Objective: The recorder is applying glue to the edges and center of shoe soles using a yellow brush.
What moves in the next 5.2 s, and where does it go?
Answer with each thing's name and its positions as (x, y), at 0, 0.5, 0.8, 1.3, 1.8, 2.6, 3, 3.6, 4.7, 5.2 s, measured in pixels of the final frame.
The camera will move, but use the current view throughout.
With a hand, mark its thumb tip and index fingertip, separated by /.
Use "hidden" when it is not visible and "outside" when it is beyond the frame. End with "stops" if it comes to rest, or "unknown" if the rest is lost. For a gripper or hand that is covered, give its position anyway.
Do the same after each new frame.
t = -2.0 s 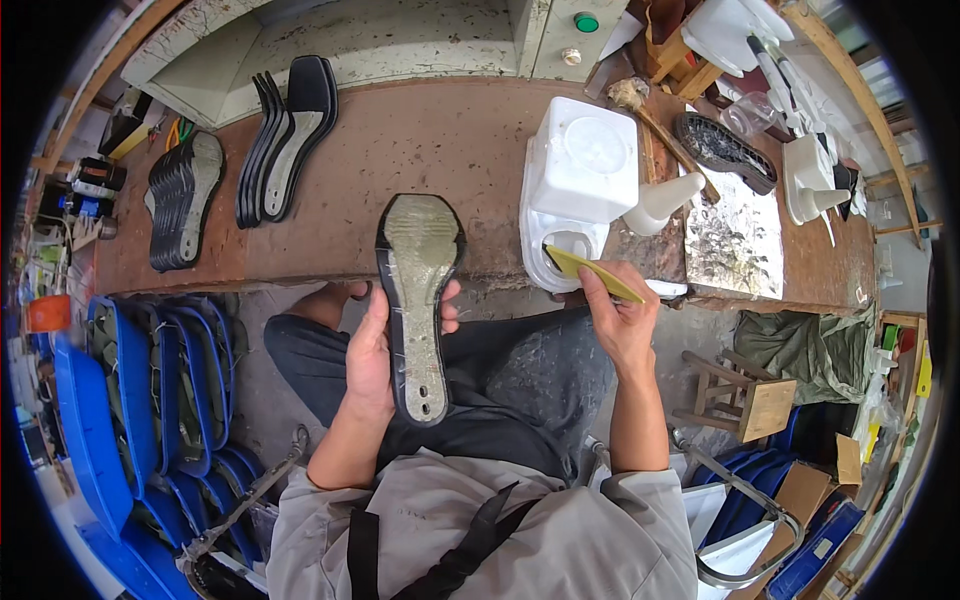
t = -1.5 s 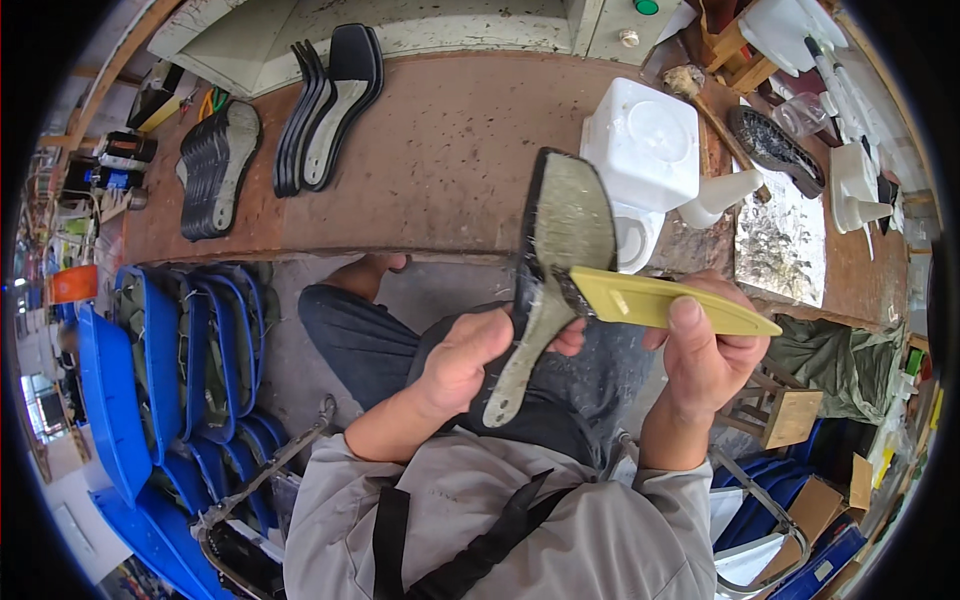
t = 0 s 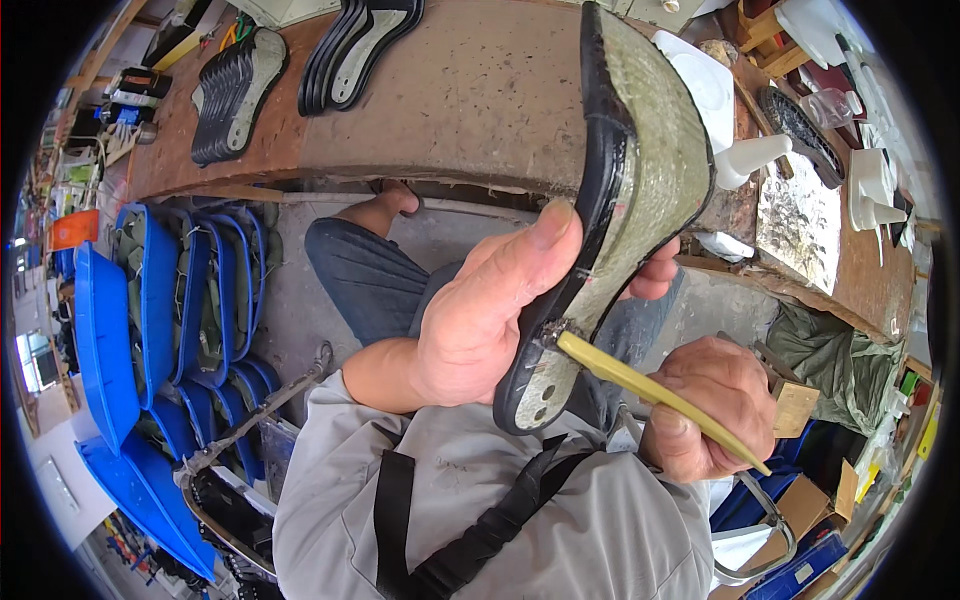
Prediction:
yellow glue brush: (657, 394) (609, 471) (608, 493) (684, 385) (717, 372) (819, 403) (845, 259) (778, 221) (725, 200) (713, 200)
black-edged grey shoe sole: (618, 225) (603, 195) (581, 193) (586, 209) (624, 202) (647, 184) (622, 180) hidden hidden hidden
black-edged grey shoe sole: (321, 45) (321, 45) (321, 45) (321, 45) (321, 45) (321, 45) (321, 45) (321, 45) (331, 41) outside
left hand: (545, 199)/(660, 208) (509, 144)/(653, 146) (453, 111)/(627, 95) (466, 93)/(643, 103) (494, 138)/(680, 145) (561, 382)/(600, 343) (519, 355)/(569, 343) unknown
right hand: (647, 409)/(674, 383) (693, 476)/(702, 458) (632, 475)/(623, 477) (700, 445)/(711, 428) (699, 402)/(723, 364) (807, 424)/(841, 378) (820, 289)/(838, 277) (805, 236)/(789, 216) (746, 200)/(730, 198) (714, 196)/(708, 195)

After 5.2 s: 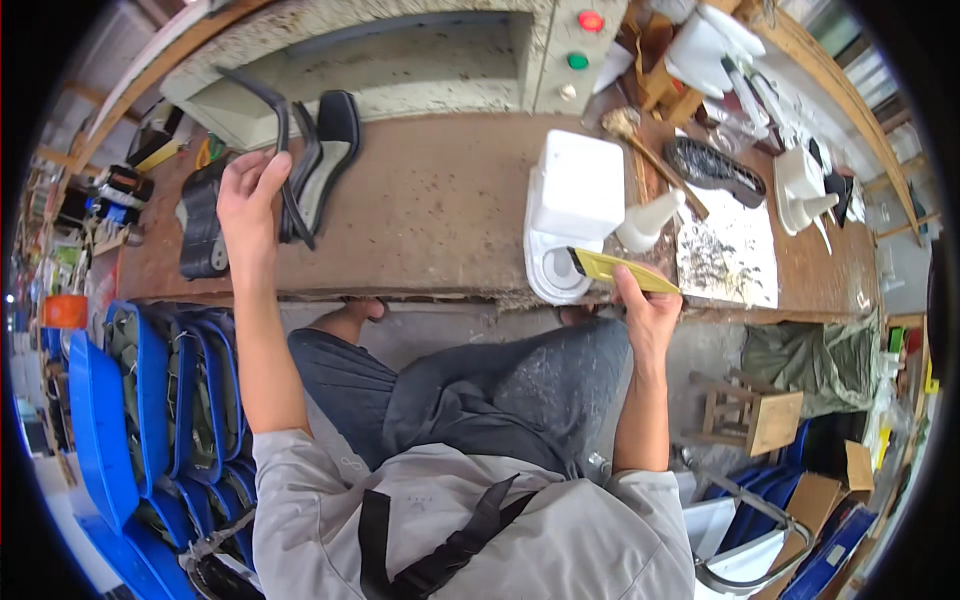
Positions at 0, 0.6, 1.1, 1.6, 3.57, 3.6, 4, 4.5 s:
yellow glue brush: (621, 271) (591, 290) (603, 316) (574, 328) (525, 486) (524, 487) (560, 429) (612, 283)
black-edged grey shoe sole: (282, 150) (429, 324) (473, 350) (474, 380) (488, 365) (488, 365) (484, 360) (416, 309)
left hand: (293, 164)/(269, 154) (473, 311)/(435, 278) (506, 349)/(454, 343) (457, 423)/(456, 371) (496, 328)/(450, 332) (498, 329)/(453, 330) (508, 320)/(452, 337) (471, 290)/(437, 256)
right hand: (620, 269)/(617, 268) (585, 290)/(587, 284) (608, 313)/(606, 307) (568, 328)/(581, 315) (501, 500)/(525, 483) (503, 500)/(528, 482) (547, 449)/(555, 433) (610, 283)/(607, 280)

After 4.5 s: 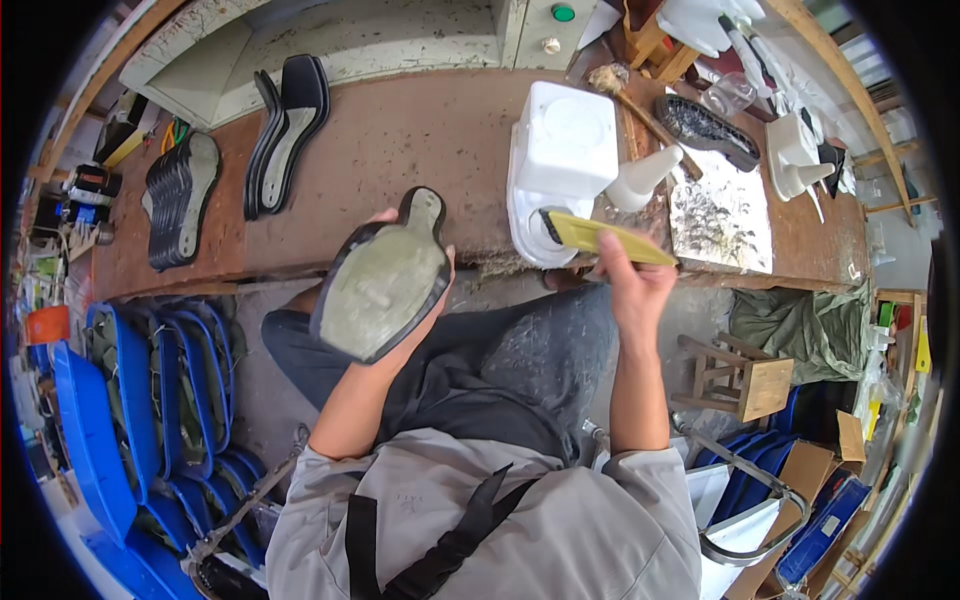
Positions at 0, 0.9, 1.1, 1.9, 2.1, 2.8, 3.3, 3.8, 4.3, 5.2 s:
yellow glue brush: (606, 240) (558, 316) (532, 381) (506, 488) (505, 492) (550, 497) (554, 447) (533, 486) (560, 491) (595, 245)
black-edged grey shoe sole: (390, 277) (449, 309) (447, 324) (464, 354) (473, 361) (501, 401) (480, 375) (473, 349) (461, 354) (415, 286)
left hand: (450, 253)/(409, 217) (496, 265)/(435, 248) (496, 275)/(431, 260) (483, 312)/(455, 272) (492, 334)/(470, 292) (523, 449)/(541, 375) (502, 356)/(480, 303) (499, 359)/(502, 298) (511, 426)/(531, 359) (365, 282)/(430, 262)
right hand: (603, 240)/(600, 238) (553, 321)/(556, 317) (526, 388)/(538, 371) (494, 500)/(511, 474) (499, 505)/(517, 480) (542, 511)/(552, 484) (561, 461)/(574, 428) (543, 533)/(539, 512) (621, 516)/(604, 490) (587, 243)/(587, 237)

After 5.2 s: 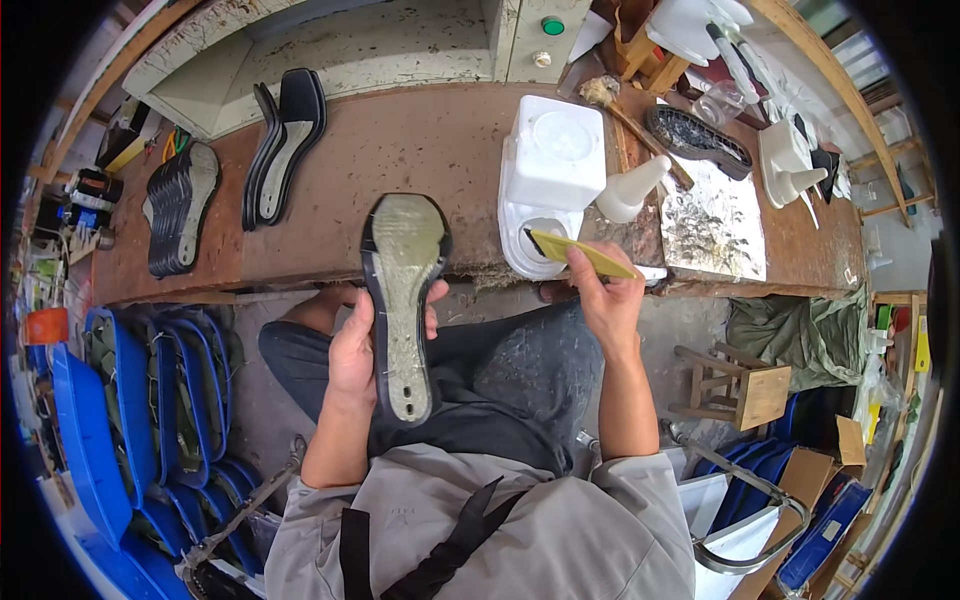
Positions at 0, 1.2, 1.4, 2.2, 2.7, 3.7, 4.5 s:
yellow glue brush: (582, 255) (572, 347) (567, 374) (528, 464) (536, 511) (564, 471) (655, 244)
black-edged grey shoe sole: (403, 297) (487, 307) (487, 310) (469, 327) (458, 313) (465, 308) (463, 260)
left hand: (355, 293)/(419, 273) (422, 360)/(498, 340) (422, 354)/(498, 340) (398, 317)/(504, 292) (363, 276)/(476, 232) (361, 289)/(494, 248) (398, 383)/(445, 399)
right hand: (574, 253)/(574, 247) (567, 370)/(582, 333) (560, 397)/(577, 361) (525, 477)/(539, 448) (545, 504)/(540, 501) (549, 491)/(563, 473) (655, 254)/(650, 215)

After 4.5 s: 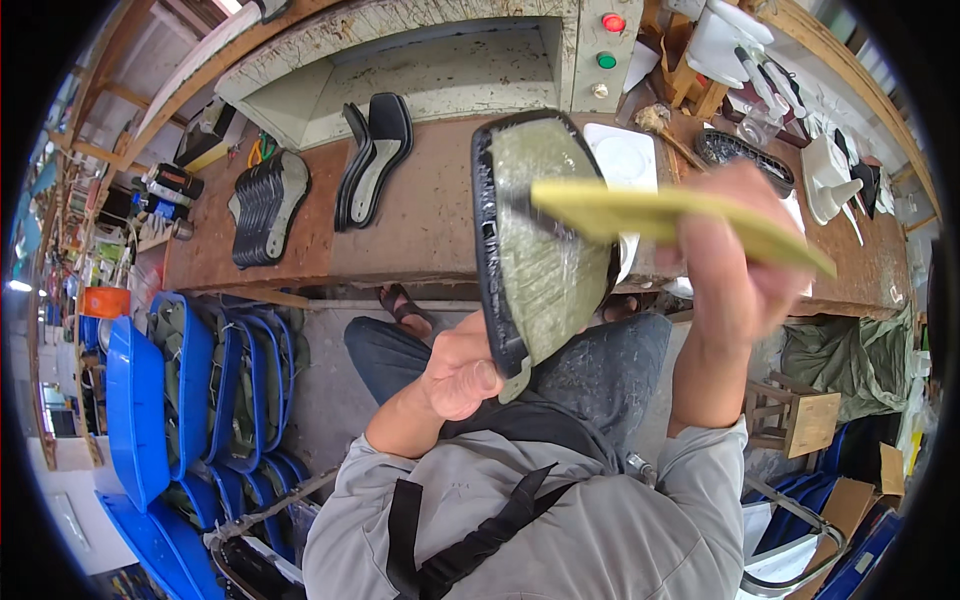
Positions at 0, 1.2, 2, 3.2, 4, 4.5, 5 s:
yellow glue brush: (675, 214) (648, 133) (576, 99) (636, 266) (646, 276) (623, 279) (617, 358)
black-edged grey shoe sole: (543, 252) (233, 48) (240, 26) hidden hidden hidden hidden
black-edged grey shoe sole: (355, 162) (355, 162) (348, 152) (477, 296) (516, 317) (518, 340) (529, 350)
left hand: (487, 341)/(520, 368) (202, 55)/(224, 31) (345, 136)/(339, 147) (520, 285)/(486, 243) (526, 309)/(506, 274) (480, 348)/(537, 316) (481, 369)/(544, 330)
right hand: (676, 221)/(669, 195) (661, 126)/(659, 147) (584, 86)/(585, 101) (632, 265)/(634, 260) (646, 267)/(641, 268) (614, 281)/(624, 271) (607, 363)/(619, 347)

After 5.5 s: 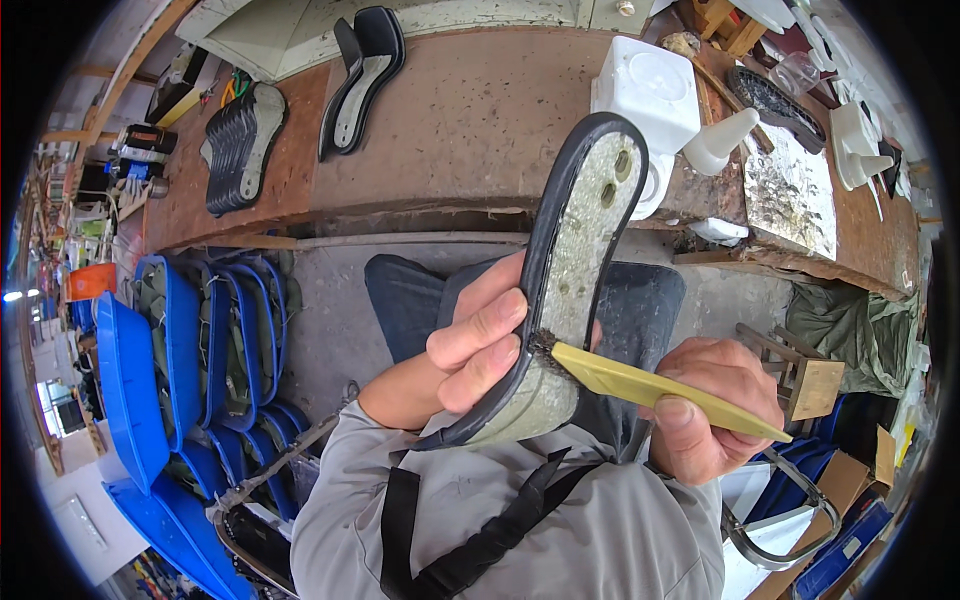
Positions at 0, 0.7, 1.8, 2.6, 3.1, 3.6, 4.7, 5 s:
yellow glue brush: (663, 393) (603, 472) (630, 411) (665, 203) (652, 272) (613, 412) (632, 496) (656, 483)
black-edged grey shoe sole: (558, 297) (554, 320) (539, 293) (492, 213) (534, 251) (552, 300) (591, 381) (586, 374)
left hand: (529, 342)/(560, 261) (591, 305)/(520, 323) (564, 250)/(509, 261) (534, 193)/(489, 159) (586, 214)/(529, 177) (569, 251)/(544, 213) (616, 422)/(628, 346) (596, 352)/(599, 297)
right hand: (649, 404)/(668, 376) (588, 484)/(618, 462) (629, 417)/(640, 398) (658, 201)/(659, 198) (639, 278)/(649, 264) (595, 428)/(617, 400) (618, 507)/(639, 489) (636, 508)/(657, 479)

